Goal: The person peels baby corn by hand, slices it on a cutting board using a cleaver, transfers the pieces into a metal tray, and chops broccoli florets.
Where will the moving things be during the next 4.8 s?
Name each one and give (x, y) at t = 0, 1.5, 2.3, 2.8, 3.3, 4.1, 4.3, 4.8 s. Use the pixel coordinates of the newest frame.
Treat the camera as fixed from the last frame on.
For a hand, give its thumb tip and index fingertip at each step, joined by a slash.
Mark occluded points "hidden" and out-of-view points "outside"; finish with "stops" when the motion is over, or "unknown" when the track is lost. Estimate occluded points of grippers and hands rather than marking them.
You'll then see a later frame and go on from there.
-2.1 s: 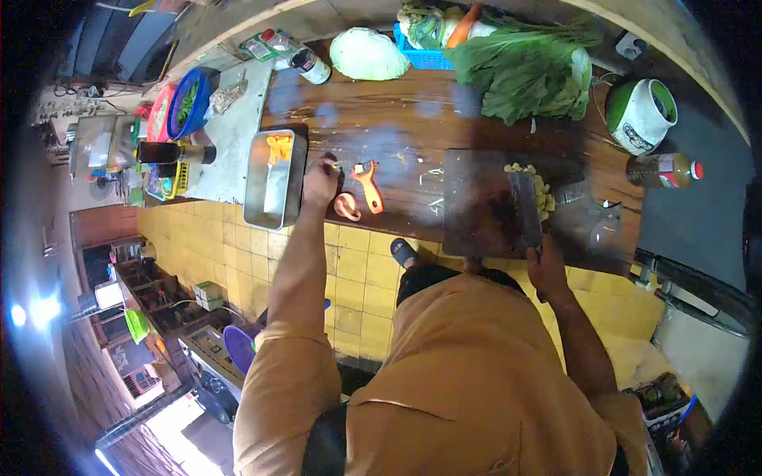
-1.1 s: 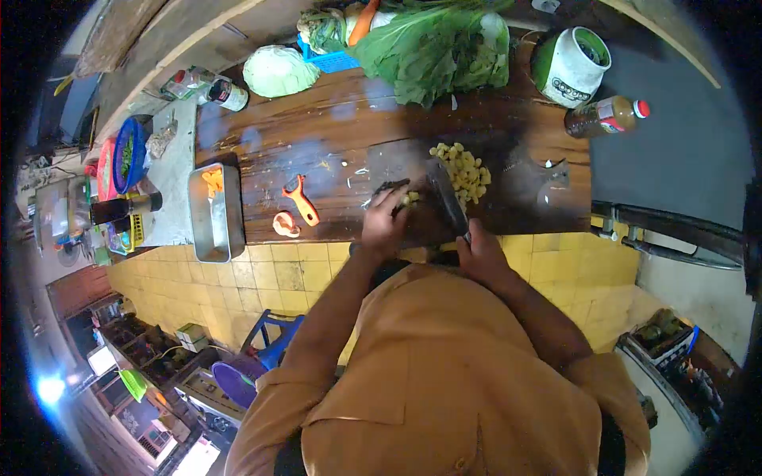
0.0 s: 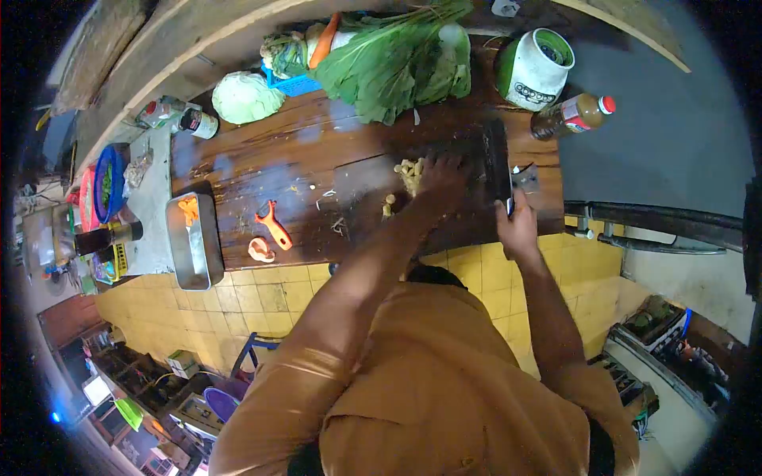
steel cleaver: (498, 167) (507, 223) (439, 148) (396, 203) (414, 236) (416, 235) (415, 258) (441, 238)
rectangular metal tray: (195, 239) (189, 289) (394, 279) (405, 266) (409, 267) (416, 266) stops
pile of sliced baby corn: (412, 174) (425, 192) (425, 192) (423, 213) (433, 230) (428, 252) (419, 258) (415, 261)
left hand: (466, 188)/(470, 164) (199, 331)/(203, 323) (368, 308)/(368, 298) (376, 285)/(375, 281) (379, 288)/(383, 287) (386, 289)/(389, 285) stops
right hand: (498, 202)/(506, 196) (511, 266)/(514, 258) (467, 167)/(461, 150) (437, 198)/(425, 189) (465, 233)/(453, 225) (461, 247)/(451, 234) (461, 262)/(449, 248) (485, 263)/(480, 247)

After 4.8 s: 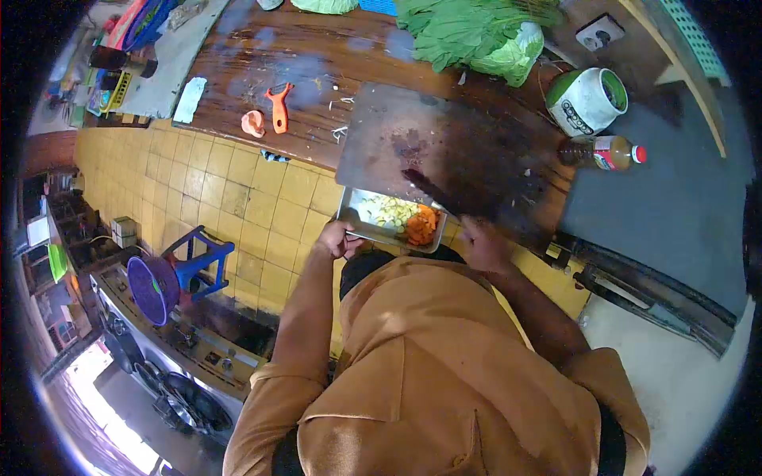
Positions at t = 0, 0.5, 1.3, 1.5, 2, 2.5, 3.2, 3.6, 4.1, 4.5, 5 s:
steel cleaver: (431, 192) (462, 156) (448, 127) stops
rectangular metal tray: (391, 219) (354, 232) (292, 194) (272, 164) (201, 84) (199, 75) stops
pile of sliced baby corn: (391, 211) (354, 228) (299, 157) (289, 122) (211, 82) (212, 73) stops
cauliflower head: outside outside outside outside outside outside (329, 65) stops
blue plastic basket: (377, 6) (377, 6) (377, 6) (377, 6) (377, 6) (377, 6) (377, 6) (405, 21) (367, 16) (370, 13) (365, 8)
bunch of leafy greens: (462, 29) (462, 29) (462, 29) (462, 29) (462, 29) (462, 29) (441, 23) (432, 17) (390, 2) (390, 2) outside
left hand: (352, 225)/(355, 222) (331, 267)/(332, 259) (270, 267)/(264, 245) (243, 231)/(244, 214) (177, 125)/(182, 117) (157, 134)/(161, 138) (214, 108)/(217, 100) (356, 0)/outside (353, 31)/(364, 8) stops
right hand: (463, 236)/(465, 218) (484, 186)/(489, 162) (252, 228)/(247, 226) (247, 181)/(242, 174) outside outside (398, 5)/outside (431, 29)/outside (374, 1)/outside (373, 4)/outside outside

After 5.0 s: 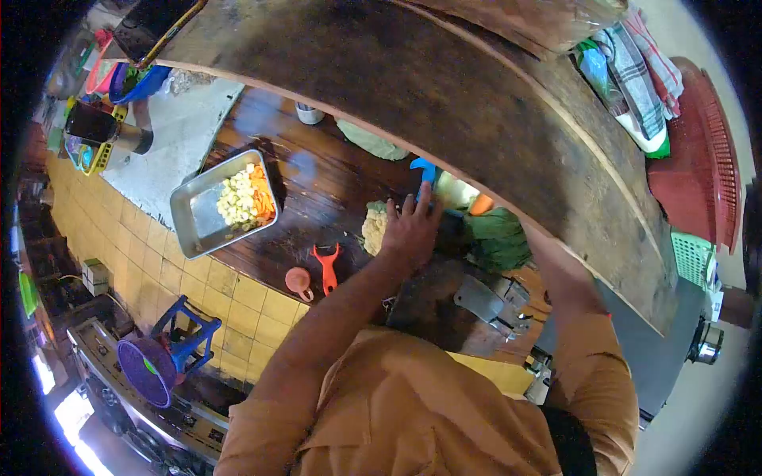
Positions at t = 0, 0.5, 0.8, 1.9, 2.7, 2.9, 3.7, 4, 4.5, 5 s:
whole carrot: (481, 203) (481, 203) (481, 203) (485, 256) (386, 177) stops
blue plastic basket: (429, 176) (459, 195) stops
bunch of leafy greens: (498, 238) (501, 241) (538, 251) (538, 251) (538, 251) (538, 251) (538, 251) (538, 251) (538, 251) (512, 246)
plastic-wrapped pack of baby corn: (452, 190) (408, 181) (351, 254) (305, 275) (298, 327) (304, 334) (330, 334) (333, 334) (332, 333) (328, 315)
short carrot stub: hidden hidden hidden hidden hidden hidden (449, 315) (440, 283) (439, 240) (436, 198)
left hand: (429, 227)/(436, 200) (416, 192)/(415, 174) (357, 262)/(357, 239) (307, 284)/(315, 256) (305, 338)/(305, 306) (309, 347)/(308, 315) (338, 343)/(340, 319) (341, 346)/(342, 320) (343, 343)/(344, 318) (338, 327)/(337, 301)
right hand: (485, 174)/(493, 154) (507, 164)/(517, 151) (473, 161)/(483, 147) (497, 288)/(480, 283) (428, 178)/(433, 168) (434, 184)/(434, 182) (490, 299)/(473, 342) (476, 269)/(460, 295) (468, 164)/(470, 164) (525, 260)/(527, 232)

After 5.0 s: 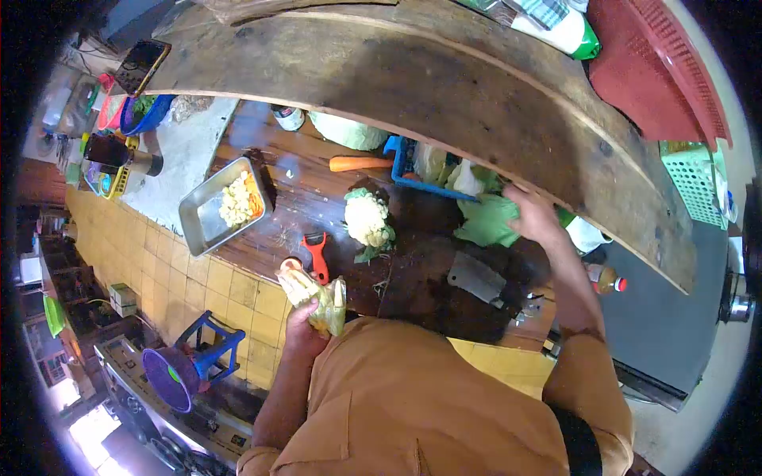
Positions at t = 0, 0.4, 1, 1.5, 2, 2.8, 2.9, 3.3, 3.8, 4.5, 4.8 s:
bunch of leafy greens: (500, 217) (538, 254) stops
plastic-wrapped pack of baby corn: (313, 296) (319, 292) (320, 293) (301, 296) (305, 286) (383, 221) (411, 186) (466, 180) stops
white napa cabbage piece: (467, 178) (467, 178) (461, 177) (511, 188) (463, 233) (470, 231) stops
broccoli head: hidden hidden (454, 168) (454, 168) (454, 168) (505, 216) (508, 239) (494, 285) (429, 337) (421, 282) (421, 282)
long green broccoli stalk piece: hidden hidden hidden hidden hidden hidden hidden hidden (394, 319) (378, 366) (378, 346)
left hand: (314, 302)/(318, 280) (320, 293)/(330, 275) (317, 295)/(323, 274) (295, 299)/(301, 277) (305, 291)/(312, 266) (396, 231)/(406, 217) (430, 195)/(434, 186) (455, 195)/(449, 165) (381, 330)/(386, 309) (370, 365)/(369, 356) (362, 352)/(358, 350)
right hand: (509, 226)/(507, 196) (479, 193)/(491, 169) (449, 173)/(465, 136) (535, 174)/(532, 166) (477, 231)/(477, 214) (516, 195)/(492, 203) (517, 218)/(497, 222) (483, 294)/(496, 265) (426, 356)/(423, 327) (432, 306)/(439, 290) (499, 319)/(502, 311)

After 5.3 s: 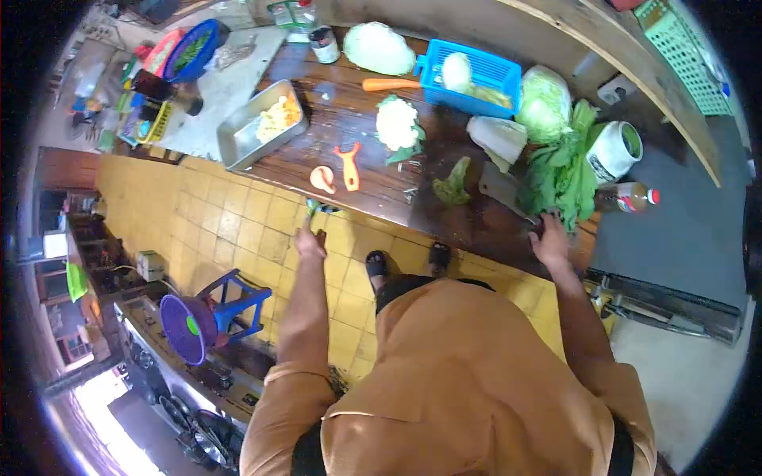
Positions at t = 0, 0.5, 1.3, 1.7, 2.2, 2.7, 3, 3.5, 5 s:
steel cleaver: (505, 190) (511, 202) (478, 174) (508, 193) (495, 198) stops
broccoli head: (452, 184) (461, 179) (467, 187) (437, 194) (445, 189) (420, 224) (343, 278) (287, 298) (448, 200)
short broccoli stem end: hidden hidden hidden (508, 180) (508, 180) (497, 174) (467, 197) hidden hidden
left hand: (306, 220)/(308, 222) (461, 188)/(446, 171) (464, 196)/(453, 182) (433, 204)/(431, 178) (448, 204)/(440, 181) (426, 229)/(417, 217) (342, 278)/(339, 274) (281, 301)/(282, 292) (449, 210)/(446, 195)
right hand: (534, 234)/(544, 217) (522, 242)/(531, 232) (484, 215)/(492, 208) (524, 234)/(529, 221) (520, 219)/(524, 208) (501, 169)/(502, 166) (479, 191)/(481, 192) (327, 239)/(328, 237) (515, 232)/(521, 208)

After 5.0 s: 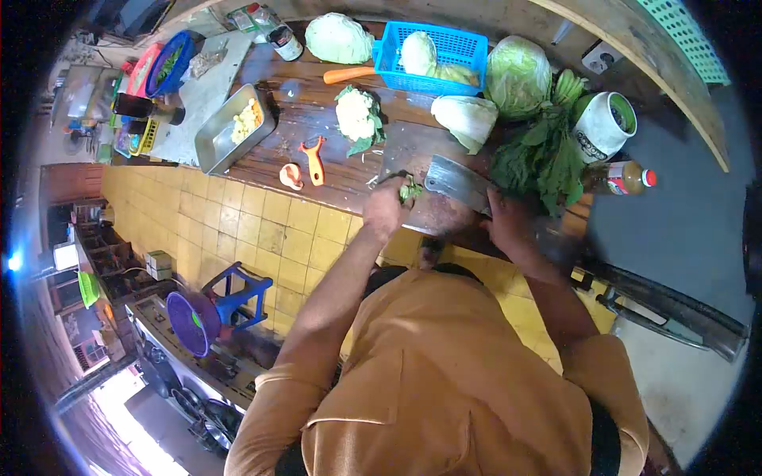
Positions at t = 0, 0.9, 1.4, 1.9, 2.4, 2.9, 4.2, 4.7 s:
steel cleaver: (460, 184) (423, 196) (410, 181) (456, 185) (455, 191) (437, 193) (434, 191) (440, 182)
broccoli head: (410, 189) (405, 198) (402, 200) (395, 197) (417, 182) (413, 190) stops
left hand: (409, 200)/(406, 184) (411, 206)/(405, 198) (408, 205)/(402, 200) (396, 205)/(392, 189) (420, 188)/(416, 180) stops
right hand: (487, 219)/(493, 193) (437, 238)/(442, 228) (427, 231)/(432, 223) (469, 227)/(475, 214) (469, 235)/(477, 225) (451, 240)/(456, 229) (464, 232)/(468, 224) (463, 225)/(468, 213)

